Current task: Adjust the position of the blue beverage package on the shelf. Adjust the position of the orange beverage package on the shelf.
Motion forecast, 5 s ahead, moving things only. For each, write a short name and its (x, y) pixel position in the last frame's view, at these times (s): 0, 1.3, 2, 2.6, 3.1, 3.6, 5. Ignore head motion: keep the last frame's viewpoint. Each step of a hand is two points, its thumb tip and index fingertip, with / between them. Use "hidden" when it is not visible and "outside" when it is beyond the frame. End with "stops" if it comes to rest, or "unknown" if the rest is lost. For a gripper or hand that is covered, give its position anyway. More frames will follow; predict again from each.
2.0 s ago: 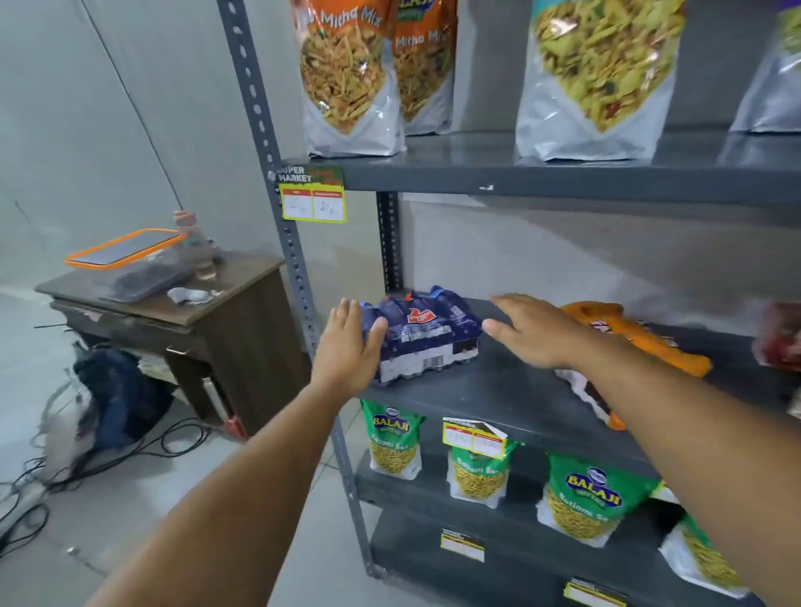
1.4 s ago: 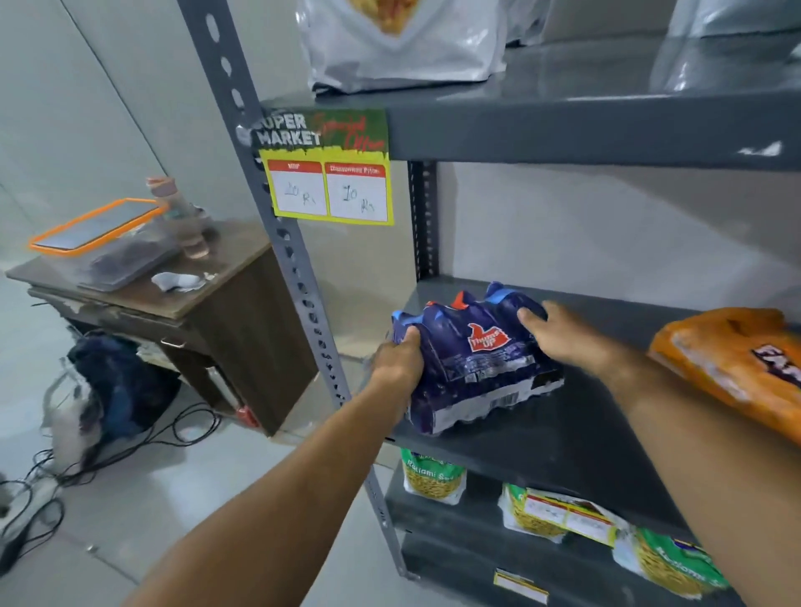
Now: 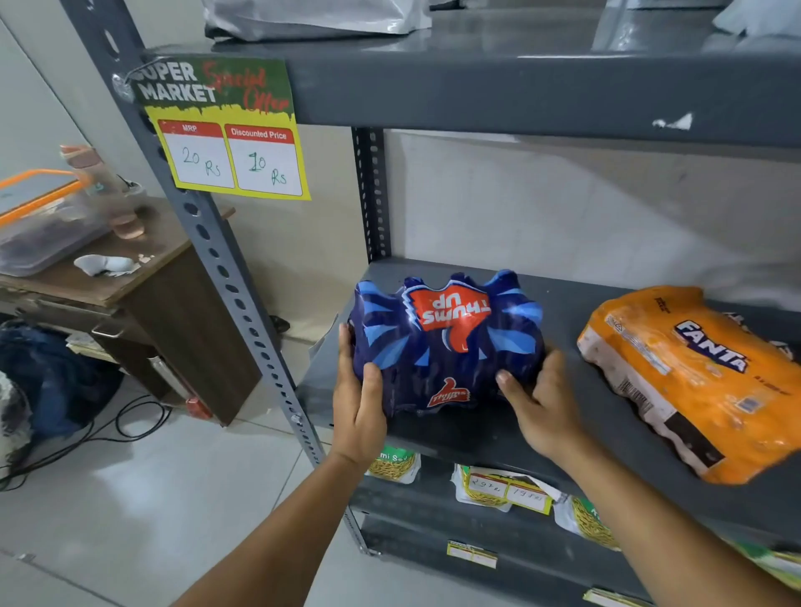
blue Thums Up bottle pack: (447, 343) (430, 332) (432, 331) (430, 324) (420, 350) (415, 349) (322, 342)
orange Fanta bottle pack: (695, 378) (695, 378) (695, 378) (695, 378) (695, 378) (695, 378) (736, 358)
left hand: (371, 361)/(351, 327) (367, 243)/(373, 253) (383, 250)/(384, 260) (327, 294)/(375, 303) (320, 325)/(357, 333) (319, 326)/(354, 332) (691, 381)/(676, 359)
right hand: (499, 375)/(522, 351) (494, 268)/(503, 252) (495, 301)/(479, 300) (510, 294)/(468, 304) (500, 330)/(466, 333) (501, 331)/(470, 332) outside

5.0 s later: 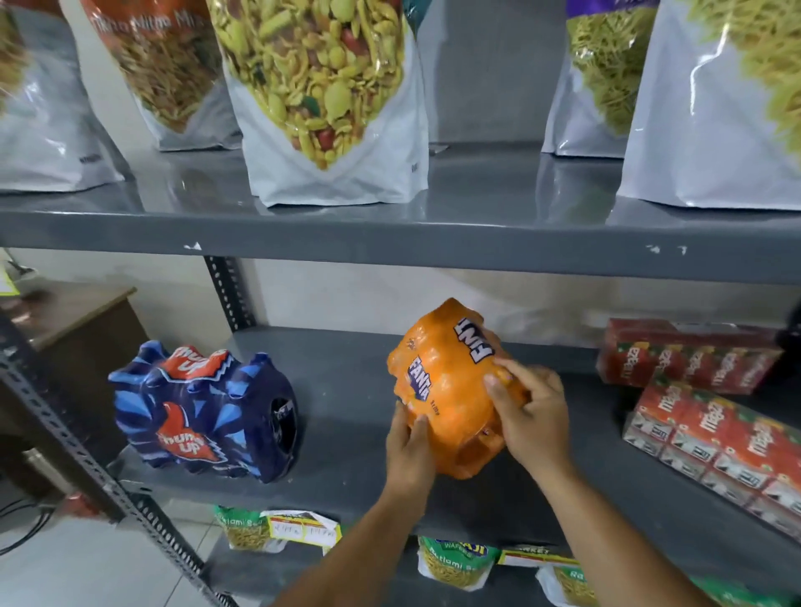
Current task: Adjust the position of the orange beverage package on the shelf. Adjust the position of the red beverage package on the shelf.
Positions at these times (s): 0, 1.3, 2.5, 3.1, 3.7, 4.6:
orange Fanta bottle pack: (453, 388) (465, 404) (468, 440) stops
red Maaza carton pack: (720, 448) (720, 448) (720, 448) (720, 448) (678, 459) (671, 451)
left hand: (425, 410)/(422, 393) (390, 361)/(412, 370) (380, 392)/(409, 405) (654, 354)/(623, 321) (714, 378)/(688, 396) (616, 387)/(628, 400)
right hand: (490, 380)/(490, 361) (526, 353)/(527, 361) (553, 392)/(526, 386) (680, 360)/(668, 350) outside outside

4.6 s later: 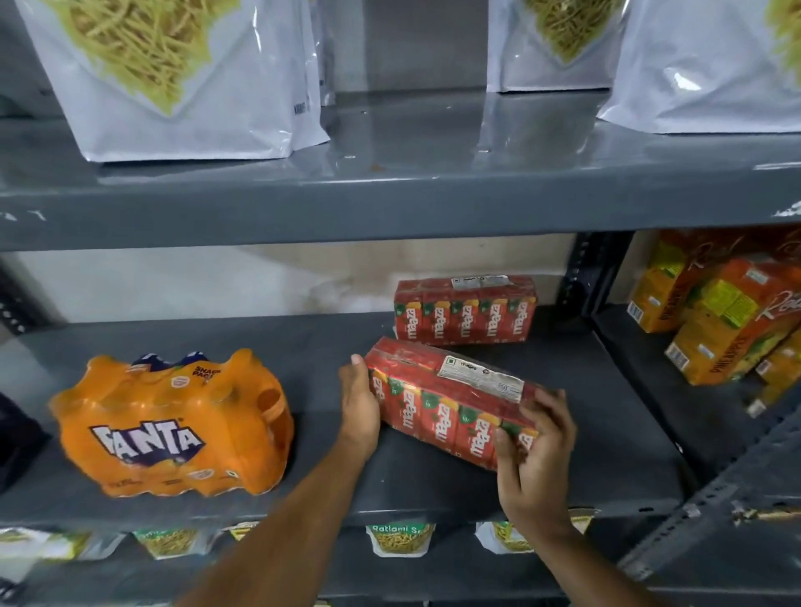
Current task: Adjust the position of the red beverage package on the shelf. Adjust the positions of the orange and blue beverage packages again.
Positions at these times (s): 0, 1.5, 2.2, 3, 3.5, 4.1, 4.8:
blue Thums Up bottle pack: (18, 441) (18, 441) (18, 441) (18, 441) (18, 441) (18, 441) (109, 412)
orange Fanta bottle pack: (173, 426) (173, 426) (173, 426) (173, 426) (202, 423) (187, 425) outside
red Maaza carton pack: (453, 403) (482, 415) (484, 418) (521, 414) (521, 414) (521, 414) hidden
left hand: (357, 353)/(375, 363) (412, 395)/(421, 385) (414, 396)/(423, 387) outside/(31, 441) (105, 396)/(159, 401) (86, 398)/(130, 409) outside
right hand: (501, 426)/(517, 404) (578, 398)/(566, 386) (580, 404)/(568, 387) (266, 424)/(291, 376) (247, 409)/(282, 383) (270, 403)/(271, 397) outside

